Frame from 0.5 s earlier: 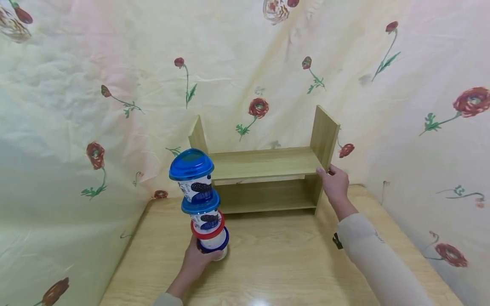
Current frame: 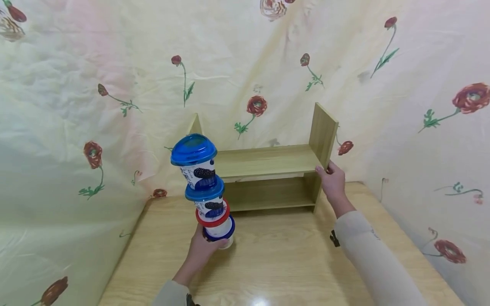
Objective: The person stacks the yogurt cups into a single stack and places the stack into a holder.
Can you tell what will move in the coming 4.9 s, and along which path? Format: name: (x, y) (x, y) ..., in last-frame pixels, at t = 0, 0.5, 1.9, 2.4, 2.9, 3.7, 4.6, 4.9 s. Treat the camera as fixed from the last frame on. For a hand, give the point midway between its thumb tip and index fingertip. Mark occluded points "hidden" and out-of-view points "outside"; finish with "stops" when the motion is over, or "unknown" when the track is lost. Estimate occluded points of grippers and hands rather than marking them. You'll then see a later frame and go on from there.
stack of four yogurt cups: (206, 196) (215, 181) (235, 135) (241, 118) (248, 113) (254, 104) (252, 98) (252, 97)
left hand: (227, 225) (233, 214) (253, 179) (259, 167) (262, 160) (266, 151) (264, 140) (264, 140)

